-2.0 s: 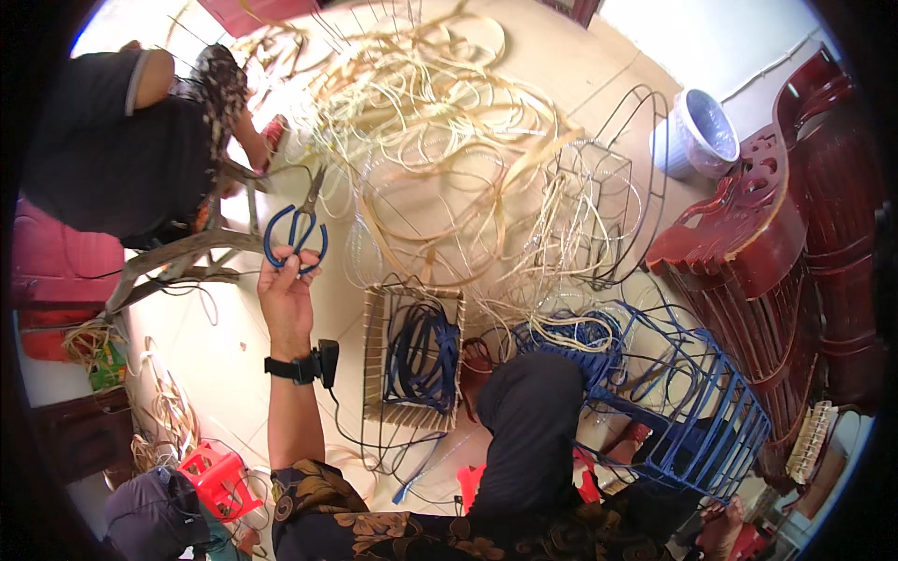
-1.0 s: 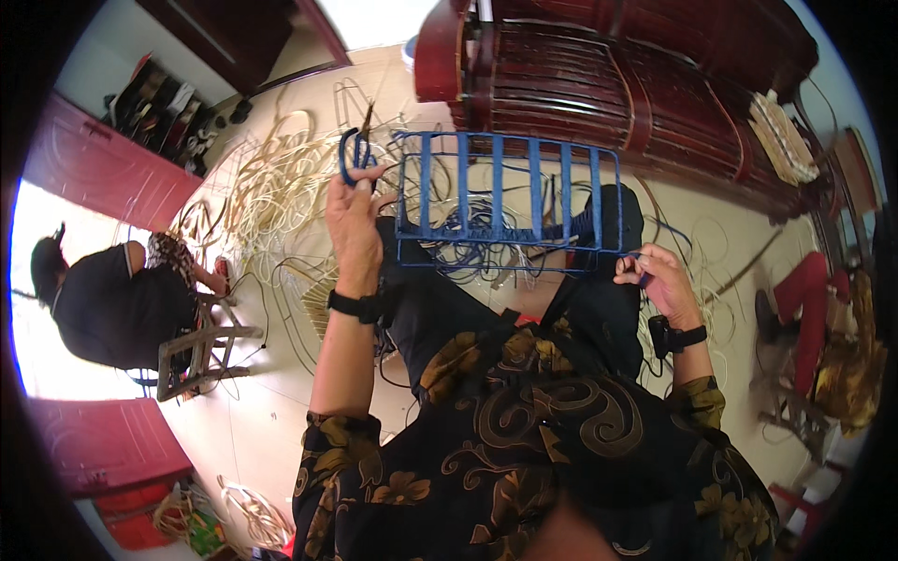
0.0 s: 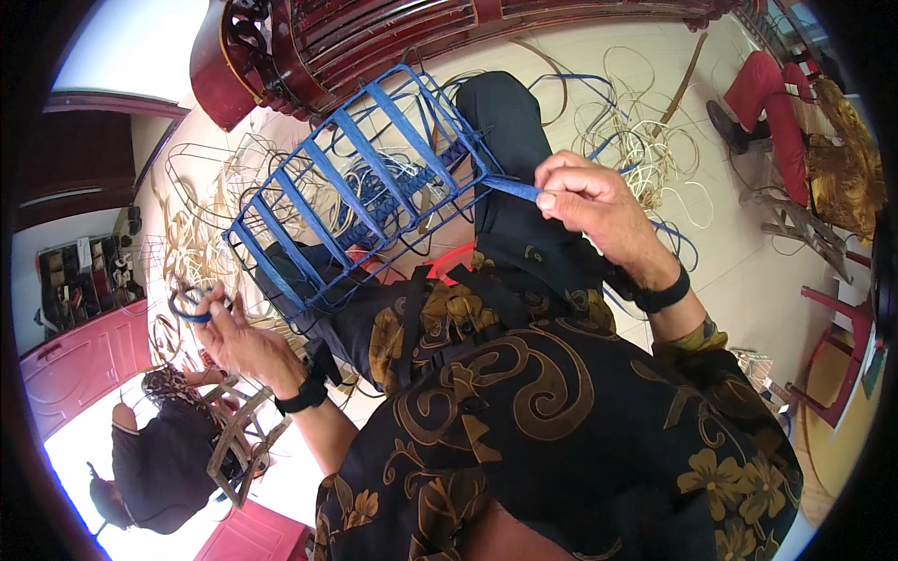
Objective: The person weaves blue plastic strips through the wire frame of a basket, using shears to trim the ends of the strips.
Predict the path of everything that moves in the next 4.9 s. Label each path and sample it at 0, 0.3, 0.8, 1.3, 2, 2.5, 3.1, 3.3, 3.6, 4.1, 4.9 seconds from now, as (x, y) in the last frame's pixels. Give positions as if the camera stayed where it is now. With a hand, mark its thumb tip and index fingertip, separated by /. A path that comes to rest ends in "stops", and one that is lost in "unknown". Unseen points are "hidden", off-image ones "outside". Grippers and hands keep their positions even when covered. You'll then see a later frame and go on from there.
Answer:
blue-handled shears: (192, 297) (236, 268) (590, 195) (591, 188) (618, 192) (630, 192) (621, 218) (627, 210) (633, 195) (635, 210) (663, 223)
blue wire basket frame: (358, 194) (352, 185) (364, 198) (366, 196) (368, 194) (360, 186) (375, 198) (377, 195) (386, 187) (380, 199) (372, 179)
blue plastic strip: (516, 188) (511, 193) (505, 197) (517, 200) (527, 199) (537, 200) (531, 212) (533, 211) (533, 200) (542, 210) (581, 217)
left hand: (210, 304)/(206, 297) (317, 295)/(310, 271) (542, 256)/(580, 242) (546, 270)/(592, 249) (483, 217)/(480, 202) (453, 173)/(464, 161) (479, 187)/(506, 198) (487, 188)/(511, 199) (467, 220)/(473, 200) (471, 197)/(486, 178) (557, 213)/(552, 215)
right hand: (542, 203)/(546, 208) (532, 213)/(538, 220) (569, 236)/(544, 197) (593, 223)/(558, 205) (599, 226)/(586, 235) (602, 250)/(591, 243) (586, 277)/(587, 265) (595, 267)/(591, 258) (605, 256)/(598, 245) (606, 272)/(599, 260) (624, 288)/(627, 270)

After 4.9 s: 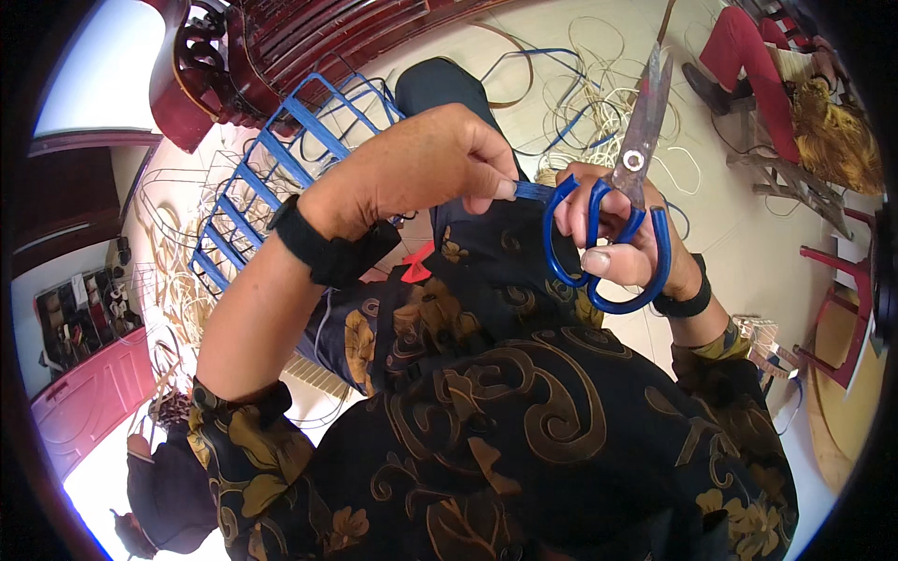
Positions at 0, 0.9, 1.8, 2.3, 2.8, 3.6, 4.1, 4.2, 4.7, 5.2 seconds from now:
blue-handled shears: (626, 185) (639, 243) (559, 250) (633, 192) (592, 160) (602, 160) (640, 174) (656, 212) (552, 245) (545, 228)
blue plastic strip: (530, 191) (541, 174) (543, 158) (546, 180) (537, 186) (527, 186) (542, 178) (535, 172) (535, 166) (530, 161)
left hand: (505, 190)/(501, 192) (523, 173)/(516, 186) (525, 154)/(521, 169) (527, 176)/(524, 190) (520, 178)/(524, 184) (497, 177)/(499, 183) (512, 180)/(501, 191) (512, 174)/(502, 187) (516, 165)/(507, 182) (518, 158)/(510, 175)
right hand: (585, 267)/(591, 244) (638, 261)/(659, 235) (535, 274)/(542, 257) (578, 213)/(599, 159) (546, 192)/(558, 154) (554, 194)/(571, 151) (588, 189)/(604, 154) (605, 224)/(615, 188) (522, 263)/(530, 251) (518, 233)/(514, 232)

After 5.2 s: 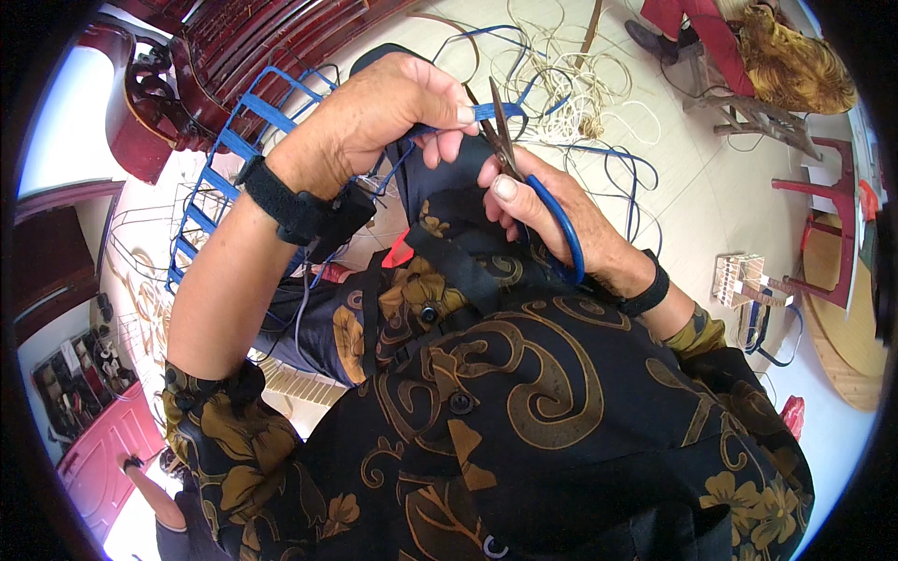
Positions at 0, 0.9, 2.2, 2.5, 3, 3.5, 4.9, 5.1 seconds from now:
blue-handled shears: (516, 174) (500, 167) (554, 182) (623, 107) (514, 81) (520, 79) (495, 168) (497, 166)
blue plastic strip: (490, 111) (495, 109) (479, 91) (490, 105) (477, 116) (468, 119) (477, 116) (477, 115)
left hand: (478, 109)/(472, 129) (473, 114)/(468, 134) (462, 99)/(464, 117) (468, 113)/(469, 130) (469, 121)/(465, 137) (454, 116)/(454, 131) (462, 117)/(457, 134) (461, 121)/(459, 135)
right hand: (491, 179)/(486, 187) (461, 177)/(482, 183) (533, 220)/(544, 205) (564, 133)/(568, 98) (481, 117)/(479, 77) (484, 116)/(484, 77) (468, 171)/(473, 185) (472, 167)/(468, 184)

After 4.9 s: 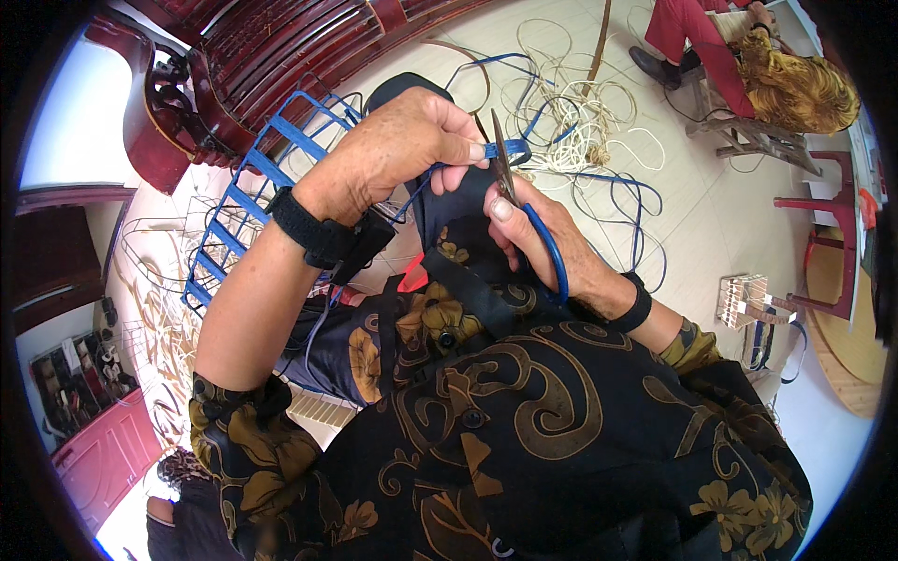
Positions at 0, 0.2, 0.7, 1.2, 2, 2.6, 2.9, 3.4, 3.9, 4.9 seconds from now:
blue-handled shears: (514, 199) (515, 197) (512, 198) (599, 150) (537, 235) (539, 236) (561, 118) (428, 194) (452, 164) (473, 149)
blue plastic strip: (497, 149) (497, 149) (492, 149) (477, 160) (440, 210) (446, 220) (444, 220) (442, 233) (407, 191) (438, 190)
left hand: (484, 150)/(478, 166) (482, 154)/(480, 167) (486, 153)/(479, 166) (466, 161)/(460, 178) (444, 215)/(437, 205) (436, 236)/(440, 213) (424, 240)/(434, 217) (439, 247)/(439, 232) (446, 260)/(456, 241) (410, 184)/(436, 185)
right hand: (490, 202)/(491, 214) (493, 198)/(487, 214) (488, 199)/(480, 216) (567, 149)/(572, 147) (534, 241)/(542, 236) (531, 243)/(530, 246) (563, 140)/(548, 125) (459, 222)/(423, 174) (426, 206)/(437, 171) (459, 197)/(451, 157)

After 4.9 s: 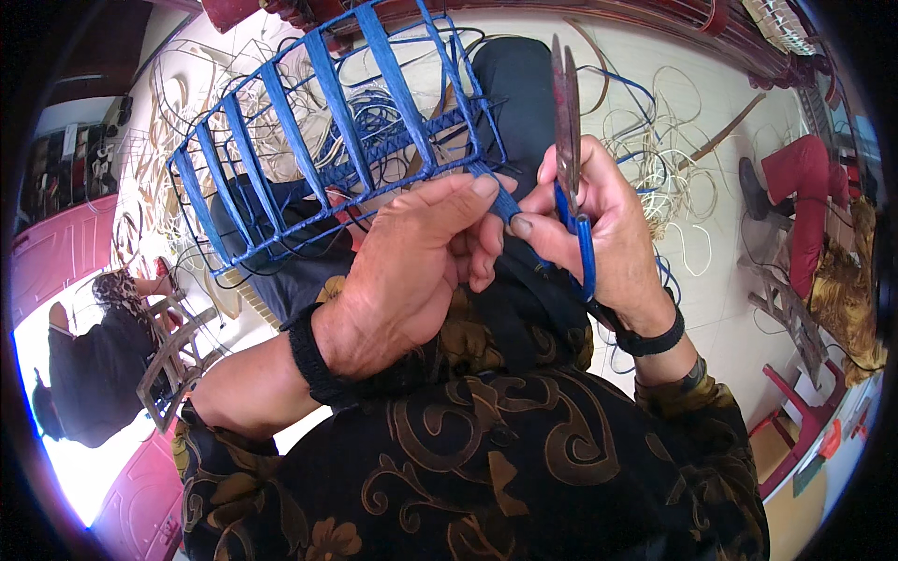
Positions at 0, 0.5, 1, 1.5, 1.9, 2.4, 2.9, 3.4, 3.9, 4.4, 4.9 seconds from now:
blue-handled shears: (571, 185) (617, 232) (589, 164) (557, 149) (554, 152) (566, 154) (563, 155) (566, 155) (567, 157) (560, 158) (607, 187)
blue plastic strip: (505, 205) (512, 222) (512, 213) (507, 208) (507, 210) (507, 210) (506, 211) (517, 202) (517, 206) (515, 208) (524, 217)
left hand: (481, 180)/(507, 197) (491, 185)/(511, 203) (486, 175)/(515, 187) (483, 169)/(518, 184) (483, 168)/(522, 184) (488, 169)/(522, 188) (483, 170)/(519, 188) (492, 167)/(528, 183) (493, 170)/(530, 187) (490, 170)/(526, 190) (494, 171)/(527, 195)
right hand: (522, 225)/(542, 177) (599, 279)/(590, 234) (608, 223)/(580, 186) (598, 206)/(555, 175) (586, 186)/(552, 179) (595, 191)/(556, 184) (591, 192)/(551, 181) (592, 193)/(553, 183) (593, 192)/(555, 182) (586, 197)/(549, 181) (624, 246)/(589, 203)

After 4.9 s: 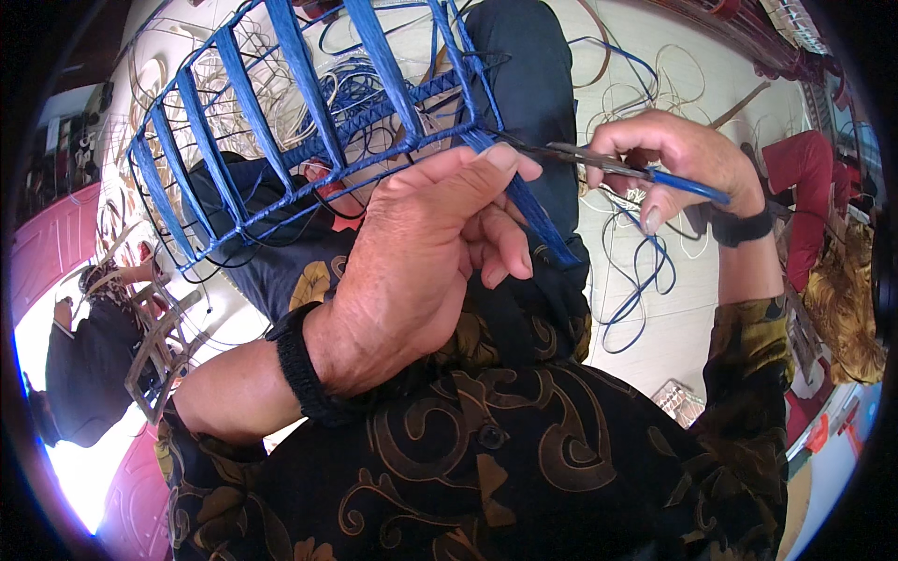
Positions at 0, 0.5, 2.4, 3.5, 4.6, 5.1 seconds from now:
blue-handled shears: (620, 168) (632, 162) (614, 139) (605, 176) (566, 149) (557, 134)
blue plastic strip: (526, 201) (527, 206) (510, 160) (520, 190) (494, 168) (494, 165)
left hand: (491, 144)/(529, 174) (494, 150)/(532, 180) (428, 152)/(433, 119) (483, 157)/(515, 169) (497, 171)/(533, 184) (502, 171)/(531, 193)
right hand: (639, 238)/(597, 184) (669, 238)/(613, 185) (544, 182)/(557, 119) (543, 220)/(560, 170) (609, 240)/(554, 173) (611, 230)/(560, 143)

